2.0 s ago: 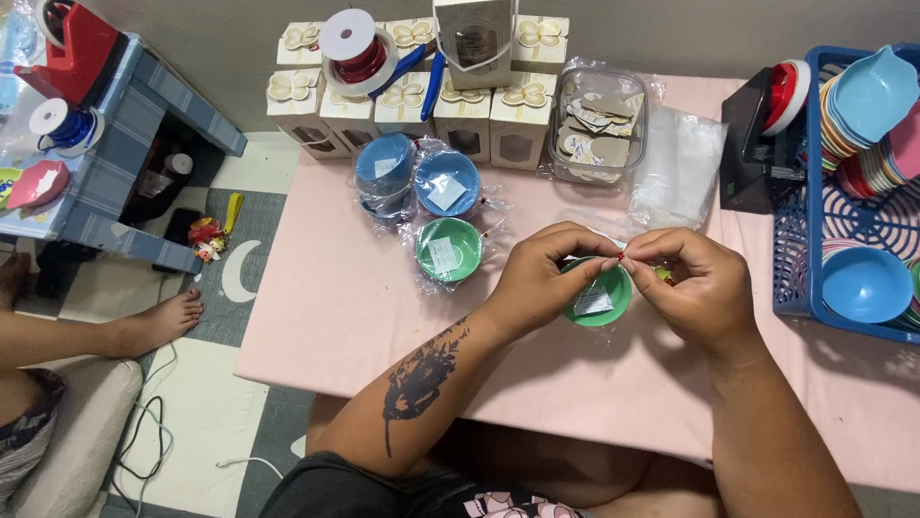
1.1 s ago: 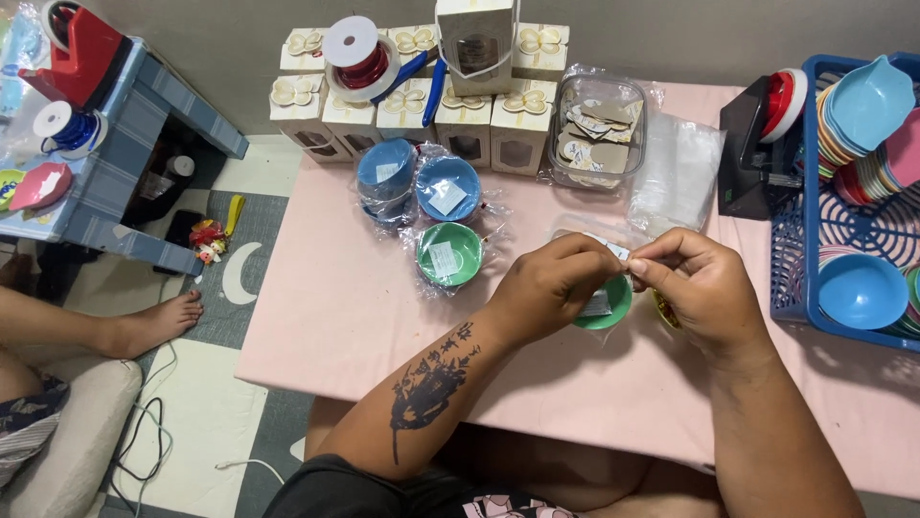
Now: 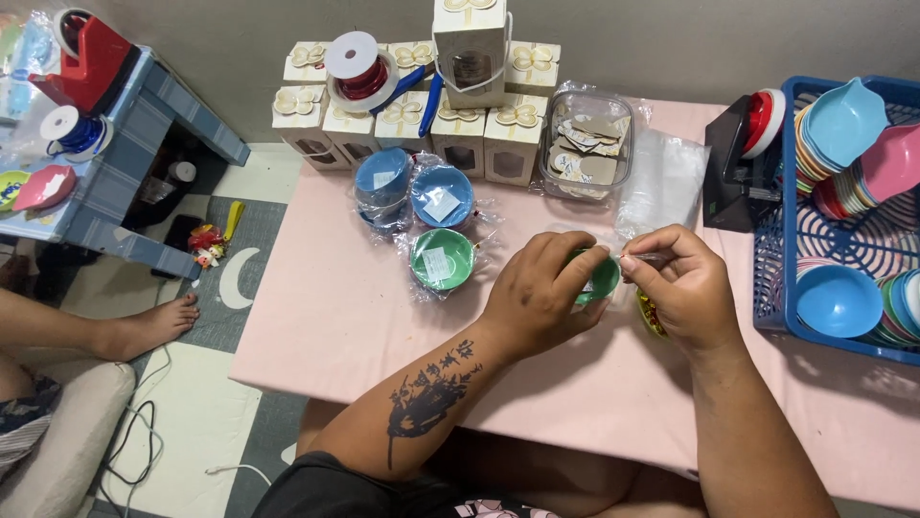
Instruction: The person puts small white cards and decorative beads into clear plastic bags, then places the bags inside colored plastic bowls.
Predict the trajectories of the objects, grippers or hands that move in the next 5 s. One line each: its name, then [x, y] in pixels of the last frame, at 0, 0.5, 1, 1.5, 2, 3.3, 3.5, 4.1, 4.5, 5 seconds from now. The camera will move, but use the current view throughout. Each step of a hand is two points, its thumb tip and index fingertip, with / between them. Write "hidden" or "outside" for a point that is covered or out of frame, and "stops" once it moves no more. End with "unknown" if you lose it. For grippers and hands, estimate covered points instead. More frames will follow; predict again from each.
bagged green bowl with card: [586, 273] [593, 280] [571, 273] [428, 263] [345, 269] [354, 272] stops
clear plastic bag: hidden hidden hidden hidden hidden [668, 187] [668, 187] [668, 193] [667, 194] [657, 220]
left hand: [604, 294]/[607, 246] [621, 305]/[611, 240] [589, 304]/[572, 258] [449, 285]/[426, 273] [374, 281]/[354, 276] [637, 253]/[646, 224] [635, 250]/[644, 219] [634, 233]/[634, 211] [638, 223]/[633, 226] [624, 236]/[628, 238]
right hand: [625, 257]/[637, 248] [627, 246]/[635, 227] [668, 247]/[648, 224] [650, 270]/[636, 225] [644, 260]/[631, 229] [679, 230]/[675, 224] [674, 226]/[674, 223] [680, 219]/[675, 218] [668, 231]/[669, 220] [669, 229]/[669, 219]

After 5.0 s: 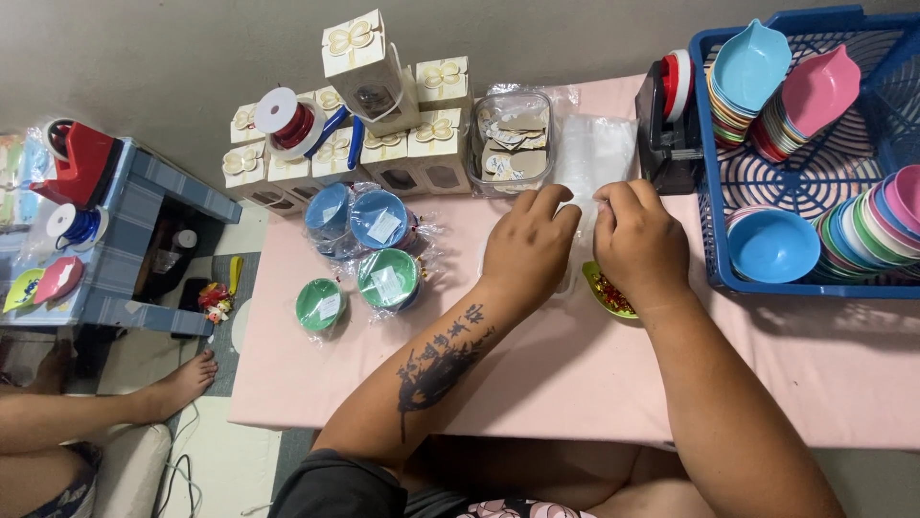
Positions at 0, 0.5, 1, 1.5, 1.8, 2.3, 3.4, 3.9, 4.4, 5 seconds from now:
clear plastic bag: [588, 201] [561, 237] [541, 239] [539, 261] [543, 270] [534, 272] [590, 195] [490, 265] [505, 252] [497, 257]
left hand: [560, 223]/[563, 224] [519, 235]/[514, 254] [550, 271]/[511, 210] [509, 240]/[511, 229] [517, 249]/[525, 243] [519, 250]/[524, 252] [430, 282]/[443, 187] [455, 243]/[483, 200] [500, 253]/[501, 209] [493, 243]/[498, 205]
right hand: [604, 207]/[601, 198] [606, 225]/[589, 187] [568, 229]/[584, 232] [569, 239]/[567, 212] [565, 232]/[578, 205] [555, 236]/[555, 236] [621, 228]/[608, 183] [502, 325]/[481, 267] [502, 347]/[479, 269] [791, 225]/[787, 189]

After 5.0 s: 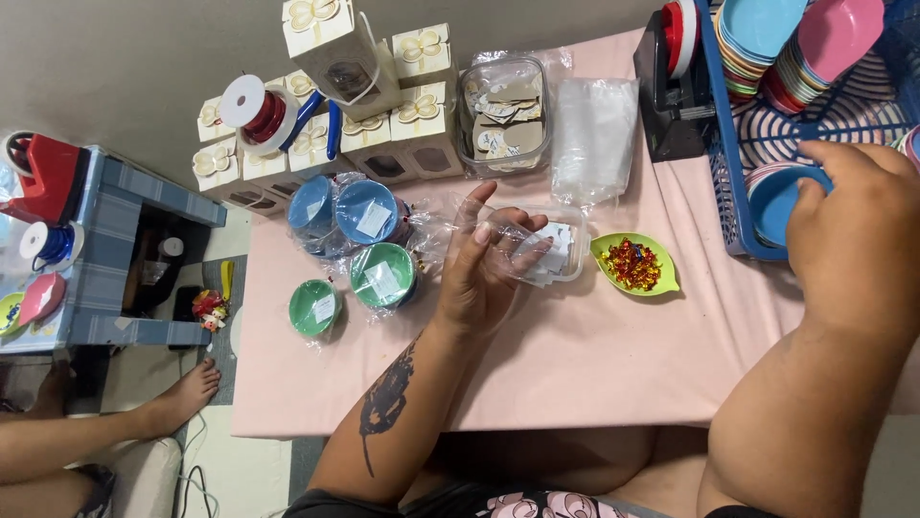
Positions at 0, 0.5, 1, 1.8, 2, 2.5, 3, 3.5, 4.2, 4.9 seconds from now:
round blue plastic bowl: [788, 207] [791, 207] [701, 223] [567, 248] [556, 244] [513, 236] [560, 228] [553, 286] [526, 293] [488, 249]
clear plastic bag: [496, 243] [491, 243] [494, 245] [474, 238] [479, 234] [503, 231] [552, 227] [554, 274] [534, 279] [494, 224]
left hand: [491, 229]/[492, 187] [493, 231]/[496, 186] [488, 231]/[495, 185] [499, 242]/[478, 182] [513, 243]/[481, 178] [535, 254]/[493, 183] [506, 233]/[517, 205] [456, 226]/[525, 272] [522, 250]/[554, 235] [458, 214]/[481, 177]
right hand: [811, 182]/[805, 143] [814, 176]/[805, 162] unknown

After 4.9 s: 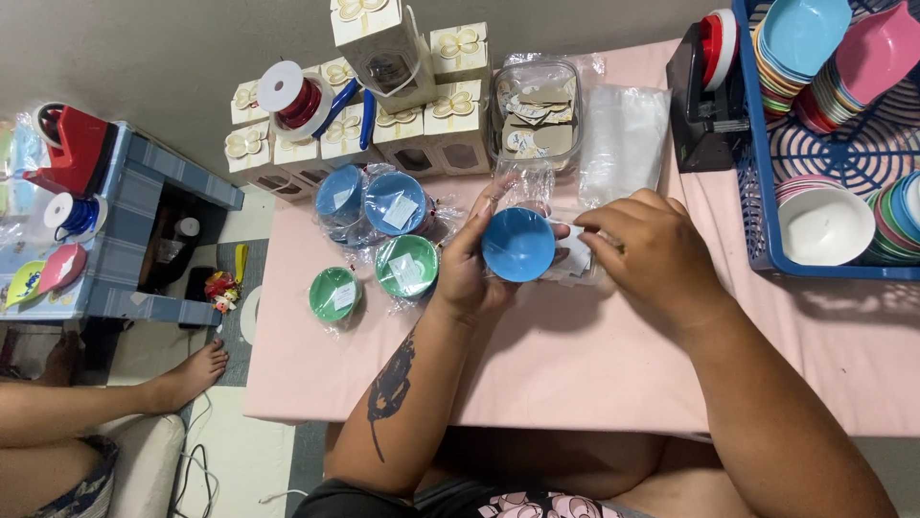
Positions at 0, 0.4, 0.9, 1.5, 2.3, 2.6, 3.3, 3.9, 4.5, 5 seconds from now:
round blue plastic bowl: [519, 245] [522, 241] [524, 243] [539, 262] [559, 293] [556, 290] [565, 213] [548, 248] [525, 247] [544, 253]
clear plastic bag: [522, 222] [525, 218] [526, 220] [543, 239] [566, 274] [562, 272] [581, 208] [573, 236] [556, 230] [577, 240]
small white card: hidden hidden hidden [613, 185] [589, 249] [570, 265] [567, 218] [554, 248] [530, 249] [547, 253]
left hand: [488, 209]/[512, 174] [493, 208]/[512, 176] [495, 208]/[515, 179] [515, 226]/[548, 189] [553, 248]/[583, 222] [550, 248]/[583, 221] [540, 222]/[526, 181] [583, 269]/[558, 198] [554, 257]/[525, 197] [570, 271]/[554, 208]
right hand: [584, 232]/[578, 218] [576, 258]/[575, 238] [577, 257]/[579, 247] [634, 188]/[636, 183] [616, 230]/[601, 222] [616, 235]/[592, 231] [643, 194]/[631, 198] [615, 208]/[597, 224] [609, 229]/[631, 160] [597, 232]/[587, 224]

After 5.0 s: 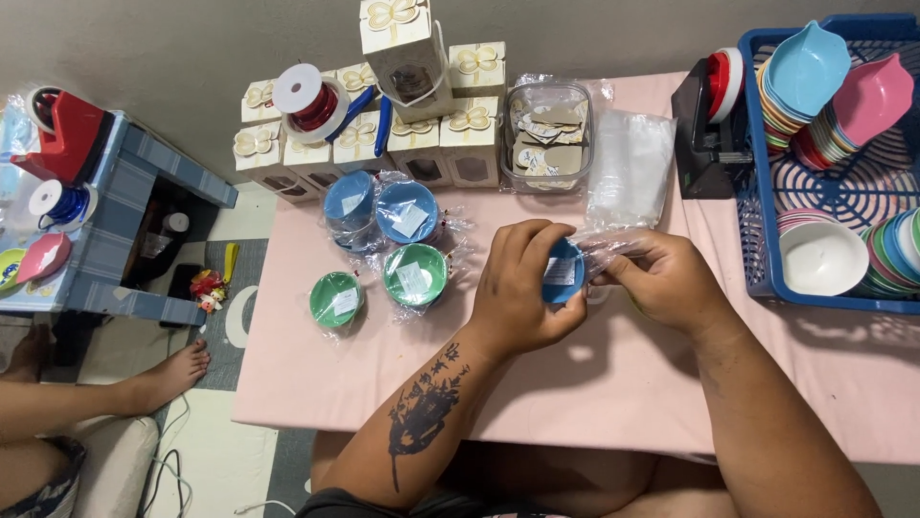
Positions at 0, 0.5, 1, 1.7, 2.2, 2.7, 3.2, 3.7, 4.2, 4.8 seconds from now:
clear plastic bag: [586, 259] [583, 250] [579, 255] [575, 252] [581, 260] [577, 262] [576, 279] stops
left hand: [581, 290]/[569, 227] [571, 282]/[558, 223] [569, 280]/[555, 223] [565, 284]/[557, 224] [585, 285]/[565, 232] [576, 283]/[565, 242] [579, 289]/[569, 267] [567, 283]/[559, 262] [561, 280]/[557, 264] [569, 285]/[567, 271]
right hand: [604, 252]/[594, 244] [609, 263]/[623, 187] [607, 263]/[602, 243] [605, 263]/[600, 263] [607, 260]/[608, 251] [599, 268]/[605, 258] [599, 288]/[604, 281] [566, 304]/[575, 245] [597, 265]/[585, 265] [592, 265]/[579, 263]

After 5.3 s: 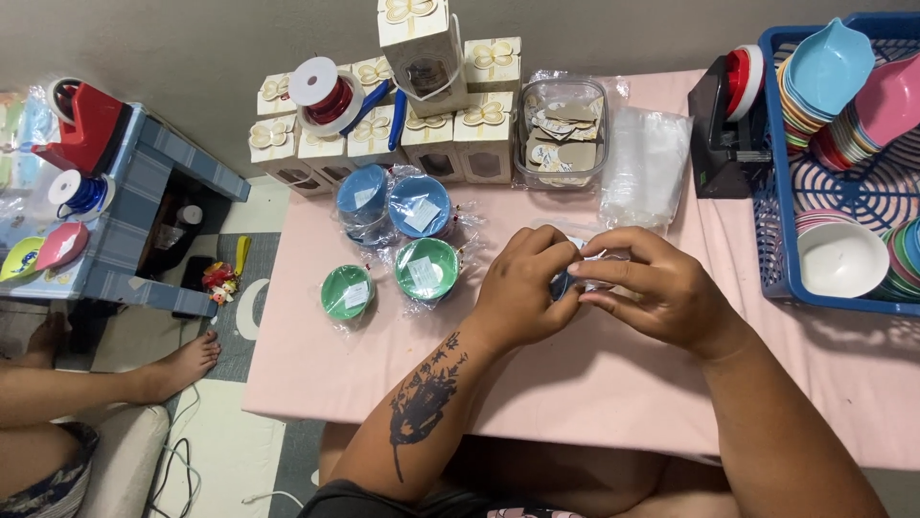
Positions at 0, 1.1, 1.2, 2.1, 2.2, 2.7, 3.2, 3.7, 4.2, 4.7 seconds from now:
round blue plastic bowl: [559, 281] [564, 282] [564, 282] [555, 280] [555, 281] [559, 286] [563, 280] [572, 274] [574, 262] [578, 259]
clear plastic bag: [569, 279] [576, 275] [576, 275] [563, 277] [562, 278] [565, 284] [572, 275] [584, 271] [588, 263] [585, 262]
left hand: [578, 285]/[575, 270] [580, 276]/[573, 263] [579, 276]/[574, 264] [570, 286]/[570, 274] [571, 289]/[570, 276] [578, 295]/[576, 277] [587, 282]/[584, 254] [596, 285]/[601, 242] [596, 275]/[603, 245] [544, 245]/[574, 217]
right hand: [584, 291]/[572, 268] [588, 267]/[583, 258] [589, 266]/[581, 260] [596, 284]/[566, 292] [596, 286]/[566, 291] [587, 291]/[576, 291] [593, 267]/[583, 264] [609, 261]/[606, 256] [609, 250]/[606, 248] [612, 258]/[601, 262]

